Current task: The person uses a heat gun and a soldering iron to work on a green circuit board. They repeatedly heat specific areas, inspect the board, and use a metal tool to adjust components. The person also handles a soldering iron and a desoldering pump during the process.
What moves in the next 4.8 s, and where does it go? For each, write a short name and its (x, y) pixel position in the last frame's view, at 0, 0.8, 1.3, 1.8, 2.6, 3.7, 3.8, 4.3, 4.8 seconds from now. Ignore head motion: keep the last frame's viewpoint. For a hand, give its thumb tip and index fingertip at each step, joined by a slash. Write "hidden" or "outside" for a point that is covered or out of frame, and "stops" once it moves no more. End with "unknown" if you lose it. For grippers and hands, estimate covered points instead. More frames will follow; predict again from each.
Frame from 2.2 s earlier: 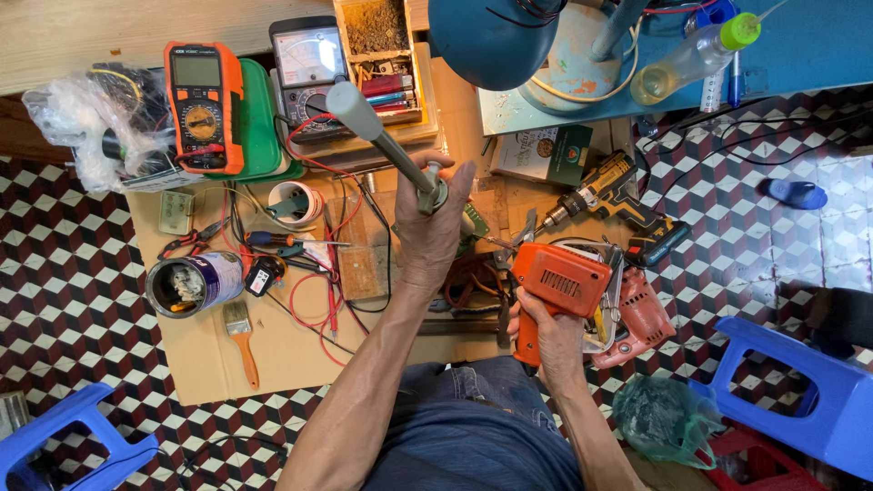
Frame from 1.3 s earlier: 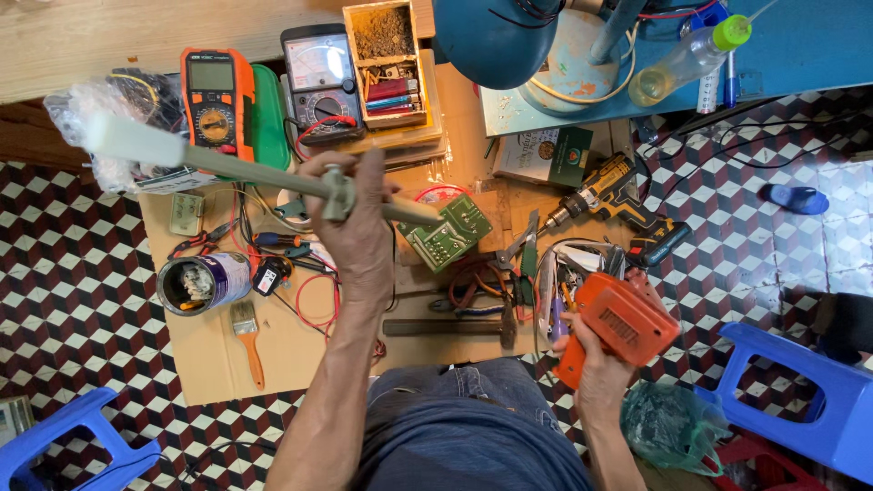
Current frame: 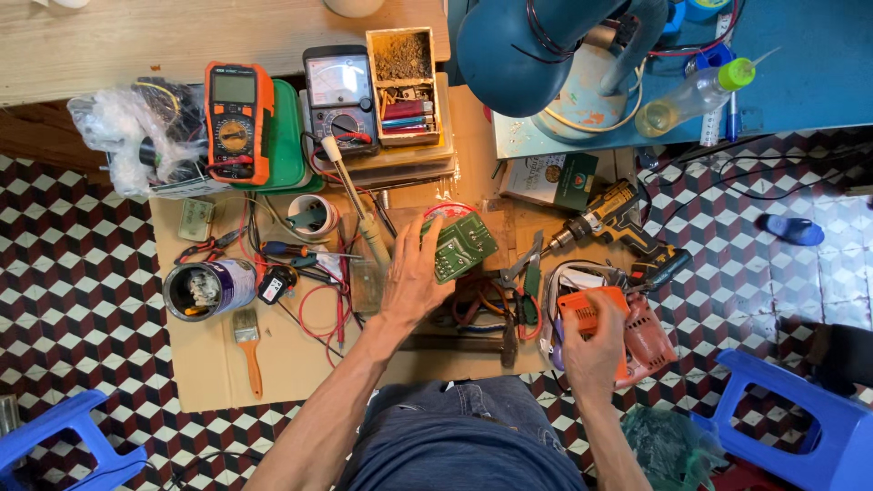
green circuit board: (461, 247) (455, 228) (448, 234) (462, 230) (502, 163) (491, 162) (491, 163) (492, 165) (478, 231)
left hand: (449, 279)/(436, 215) (451, 270)/(438, 207) (455, 281)/(434, 218) (471, 258)/(459, 210) (518, 201)/(493, 141) (517, 201)/(486, 135) (517, 202)/(485, 136) (519, 203)/(490, 136) (451, 209)/(457, 210)
right hand: (568, 312)/(590, 294) (489, 244)/(492, 230) (486, 249)/(488, 237) (511, 235)/(496, 239) (518, 167)/(485, 170) (522, 163)/(490, 164) (522, 162)/(490, 162) (520, 160)/(487, 163) (495, 177)/(471, 217)

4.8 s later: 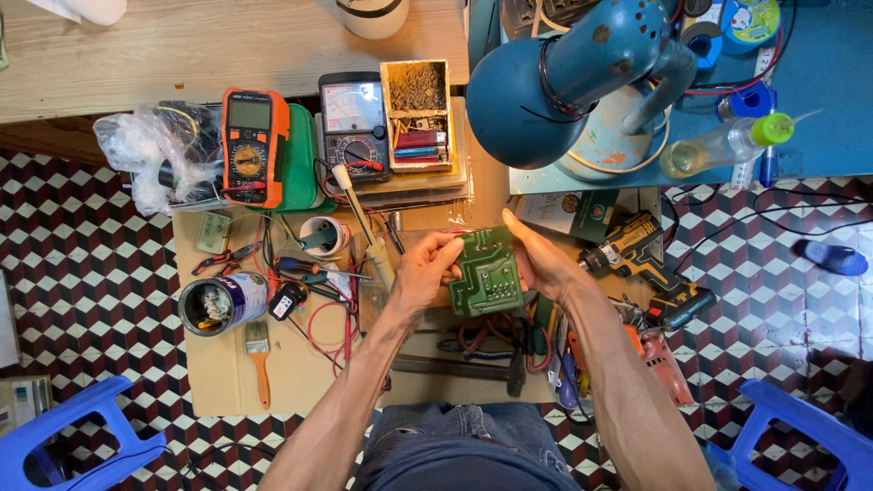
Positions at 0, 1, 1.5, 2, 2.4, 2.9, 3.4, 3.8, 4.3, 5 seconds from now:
grey-green desoldering pump: (375, 250) (375, 243) (390, 300) (439, 375) (406, 372) (435, 374) (441, 384) (461, 411) (487, 416) (511, 416)
orange soldering gun: (630, 341) (608, 347) stops
left hand: (459, 243)/(465, 242) (383, 267)/(358, 266) (393, 314)/(384, 300) (354, 351)/(308, 312) (335, 265)/(362, 268) (388, 266)/(410, 288) (379, 278)/(403, 282) (383, 325)/(404, 300) (422, 319)/(443, 297) (454, 317)/(456, 288)
right hand: (505, 211)/(480, 248) (635, 370)/(663, 356) (652, 424)/(630, 393) (483, 443)/(484, 413) (403, 455)/(425, 416) (407, 424)/(426, 400) (424, 401)/(446, 400) (479, 414)/(490, 399) (511, 422)/(513, 398) (536, 425)/(535, 401)

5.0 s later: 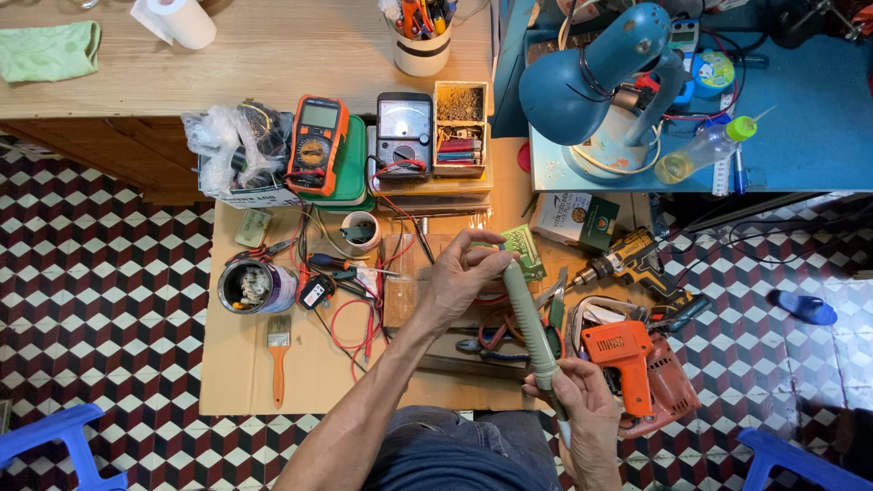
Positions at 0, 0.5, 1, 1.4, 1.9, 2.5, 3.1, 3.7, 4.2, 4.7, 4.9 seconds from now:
grey-green desoldering pump: (543, 363) (570, 336) (587, 255) (590, 290) (590, 284) (583, 252) (582, 295) (473, 336) (473, 319) (453, 270) (476, 251)
left hand: (504, 256)/(501, 244) (531, 222)/(539, 216) (556, 182)/(572, 188) (565, 177)/(572, 189) (576, 180)/(580, 186) (568, 184)/(572, 187) (590, 203)/(578, 203) (408, 254)/(401, 245) (422, 296)/(426, 286) (491, 277)/(480, 254) (496, 269)/(492, 247)
right hand: (563, 376)/(559, 364) (588, 341)/(584, 334) (611, 293)/(611, 288) (619, 368)/(621, 362) (588, 305)/(622, 284) (580, 246)/(585, 256) (596, 342)/(595, 334) (500, 349)/(492, 349) (533, 340)/(545, 325) (624, 320)/(638, 299) (622, 364)/(662, 351)

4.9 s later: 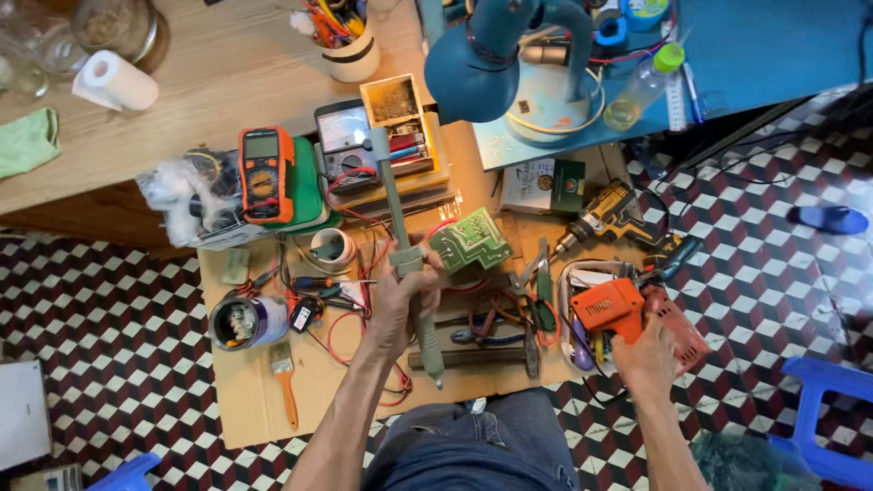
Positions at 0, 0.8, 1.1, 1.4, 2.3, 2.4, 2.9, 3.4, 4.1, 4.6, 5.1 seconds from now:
grey-green desoldering pump: (408, 261) (411, 275) (406, 278) (450, 327) (496, 392) (502, 388) (406, 326) (359, 310) (325, 337) (351, 309) (340, 313)
orange soldering gun: (608, 307) (660, 309) (580, 300) (591, 302) (591, 302) (591, 302) (591, 302) (610, 311) (423, 185) (420, 257) (295, 253)
left hand: (430, 275)/(427, 252) (403, 262)/(430, 249) (432, 289)/(421, 259) (444, 335)/(466, 300) (490, 394)/(486, 387) (492, 391)/(486, 386) (434, 331)/(413, 317) (379, 296)/(373, 298) (342, 316)/(346, 315) (369, 292)/(372, 292) (373, 319)/(365, 304)
right hand: (614, 332)/(654, 310) (633, 330)/(654, 307) (585, 331)/(612, 307) (626, 292)/(620, 275) (523, 356)/(496, 359) (532, 347)/(500, 358) (628, 317)/(659, 308) (604, 345)/(641, 323) (381, 205)/(394, 197) (404, 281)/(420, 245) (287, 269)/(301, 230)

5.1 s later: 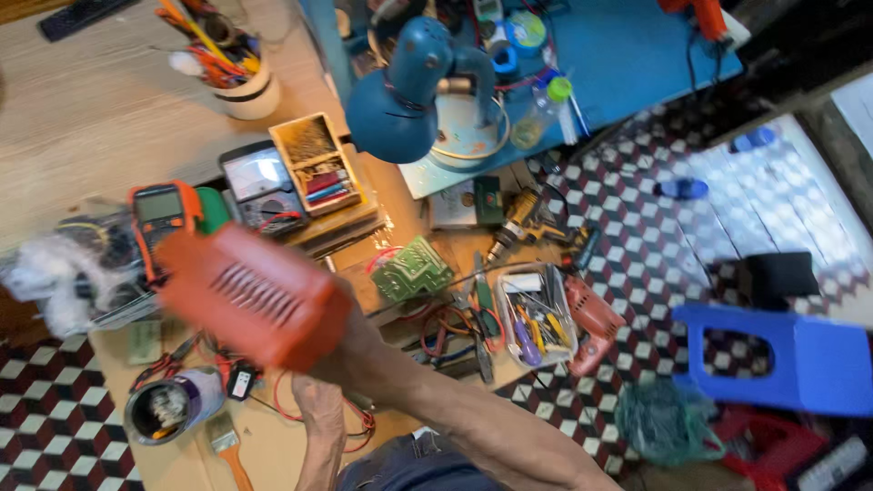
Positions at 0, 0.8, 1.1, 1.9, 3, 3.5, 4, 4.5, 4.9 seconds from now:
grey-green desoldering pump: (303, 351) (284, 362) (272, 355) (275, 354) (297, 364) (307, 315) (319, 297) (328, 299) (327, 298)
orange soldering gun: (256, 297) (352, 163) (362, 165) (368, 172) (563, 306) (524, 296) (510, 292) (507, 298) (503, 298)
left hand: (340, 349)/(326, 335) (305, 339)/(302, 337) (290, 330)/(297, 332) (291, 329)/(285, 323) (304, 339)/(307, 330) (323, 282)/(311, 288) (331, 267)/(324, 273) (341, 270)/(333, 275) (341, 268)/(335, 273)
right hand: (256, 316)/(264, 272) (310, 177)/(316, 179) (320, 181)/(328, 184) (325, 185)/(330, 186) (526, 324)/(535, 305) (491, 321)/(493, 311) (481, 320)/(485, 296) (480, 325)/(487, 298) (476, 327)/(480, 307)

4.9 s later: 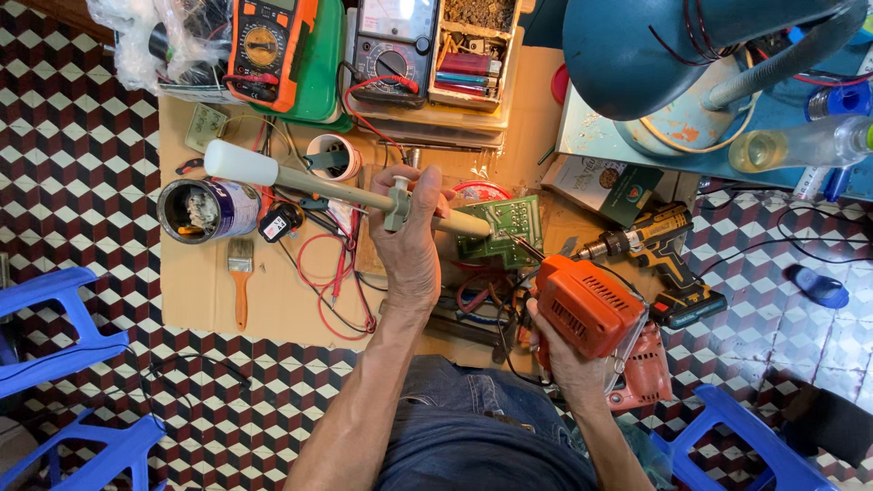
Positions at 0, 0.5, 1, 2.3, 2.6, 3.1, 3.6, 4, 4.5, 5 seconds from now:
grey-green desoldering pump: (397, 206) (399, 207) (401, 208) (397, 207) (383, 195) (441, 225) (460, 236) (456, 237) stops
orange soldering gun: (587, 308) (601, 303) (587, 307) (569, 318) (594, 313) (581, 310) (580, 306) stops
left hand: (433, 179)/(420, 177) (433, 179)/(420, 179) (435, 179)/(424, 179) (429, 182)/(418, 180) (419, 174)/(407, 171) (471, 221)/(450, 196) (487, 262)/(468, 191) (480, 259)/(469, 197) stops
right hand: (533, 314)/(549, 293) (544, 305)/(563, 278) (530, 314)/(542, 293) (533, 318)/(540, 294) (541, 322)/(561, 300) (534, 325)/(543, 300) (530, 320)/(537, 302) (531, 316)/(541, 297) (528, 316)/(537, 296) (536, 318)/(546, 298)

